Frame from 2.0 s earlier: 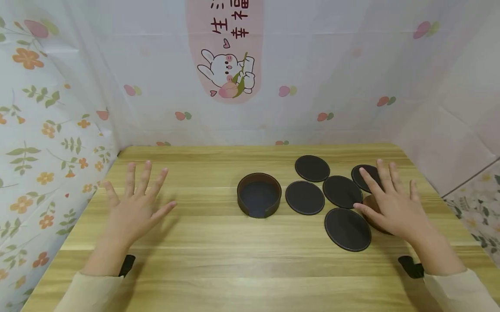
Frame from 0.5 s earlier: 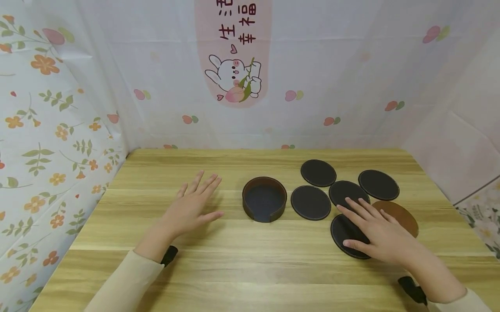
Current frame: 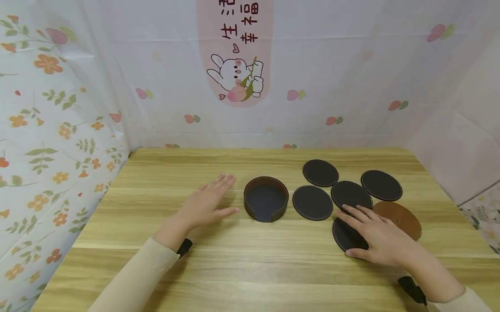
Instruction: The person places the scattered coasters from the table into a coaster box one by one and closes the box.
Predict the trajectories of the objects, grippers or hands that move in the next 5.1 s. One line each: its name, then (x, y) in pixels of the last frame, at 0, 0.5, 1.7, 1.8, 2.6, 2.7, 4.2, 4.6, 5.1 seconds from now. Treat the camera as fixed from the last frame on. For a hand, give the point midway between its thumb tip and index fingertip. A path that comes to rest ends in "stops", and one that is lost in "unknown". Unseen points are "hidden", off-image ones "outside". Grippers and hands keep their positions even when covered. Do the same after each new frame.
black round coaster: (354, 237) (354, 237) (354, 239) (354, 239) (351, 234) (350, 234) (288, 194) (273, 191) (264, 195)
left hand: (240, 193) (249, 198) (253, 198) (254, 197) unknown
right hand: (342, 233) (343, 238) (345, 243) (345, 243) (344, 236) (343, 235) (284, 194) (269, 191) (260, 194)

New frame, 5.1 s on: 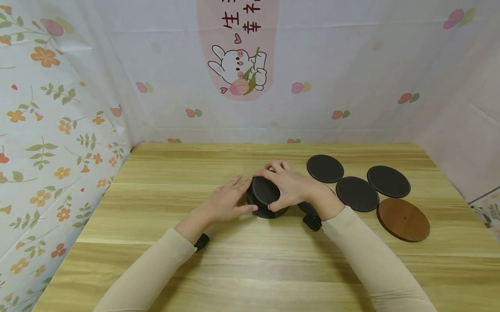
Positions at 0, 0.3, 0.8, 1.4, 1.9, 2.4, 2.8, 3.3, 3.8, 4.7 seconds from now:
right hand: (263, 191) (260, 190) (259, 192) (260, 192) (274, 185) (300, 181) (312, 190) (312, 198) (309, 200) (309, 200)

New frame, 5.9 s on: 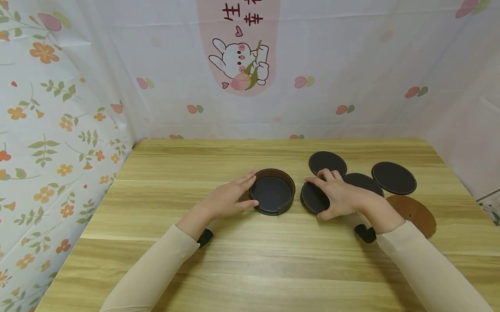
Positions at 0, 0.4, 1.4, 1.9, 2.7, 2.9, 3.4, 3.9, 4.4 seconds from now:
black round coaster: (318, 198) (316, 198) (300, 193) (286, 191) (270, 191) stops
right hand: (315, 198) (313, 198) (298, 193) (285, 191) (268, 191) stops

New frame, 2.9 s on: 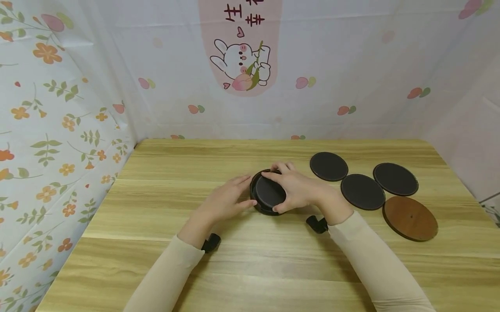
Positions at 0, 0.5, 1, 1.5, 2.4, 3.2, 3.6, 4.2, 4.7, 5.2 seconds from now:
black round coaster: (363, 192) (363, 192) (363, 192) (363, 192) (363, 192) (363, 192) (363, 192) (360, 191) (356, 194) (351, 187)
right hand: (269, 191) (265, 191) (266, 191) (268, 191) (314, 169) (360, 173) (357, 182) (354, 188) (351, 190) (347, 186)

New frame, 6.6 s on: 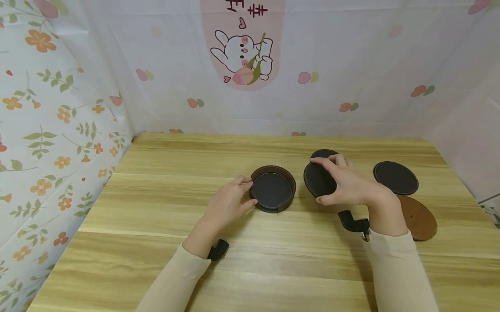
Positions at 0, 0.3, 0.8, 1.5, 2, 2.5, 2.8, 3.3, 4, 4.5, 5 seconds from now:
black round coaster: (320, 180) (308, 180) (289, 182) (274, 184) (269, 185) (266, 186) (266, 187) (270, 189) stops
right hand: (316, 179) (305, 180) (288, 182) (273, 183) (267, 185) (265, 186) (265, 187) (267, 184) (282, 170) (295, 164) (309, 157)

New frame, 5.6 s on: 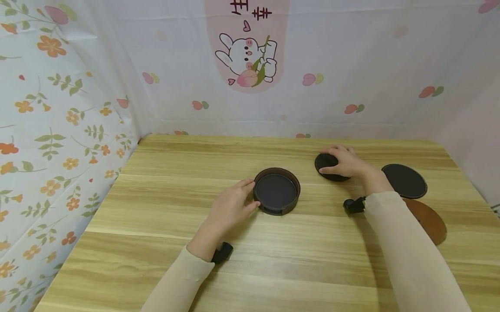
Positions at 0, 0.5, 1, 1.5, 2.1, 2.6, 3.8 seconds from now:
black round coaster: (334, 166) (332, 166) (330, 168) (329, 170) (321, 169) (314, 170) (286, 182)
right hand: (323, 161) (322, 164) (322, 165) (322, 167) (316, 168) (311, 169) (283, 183)

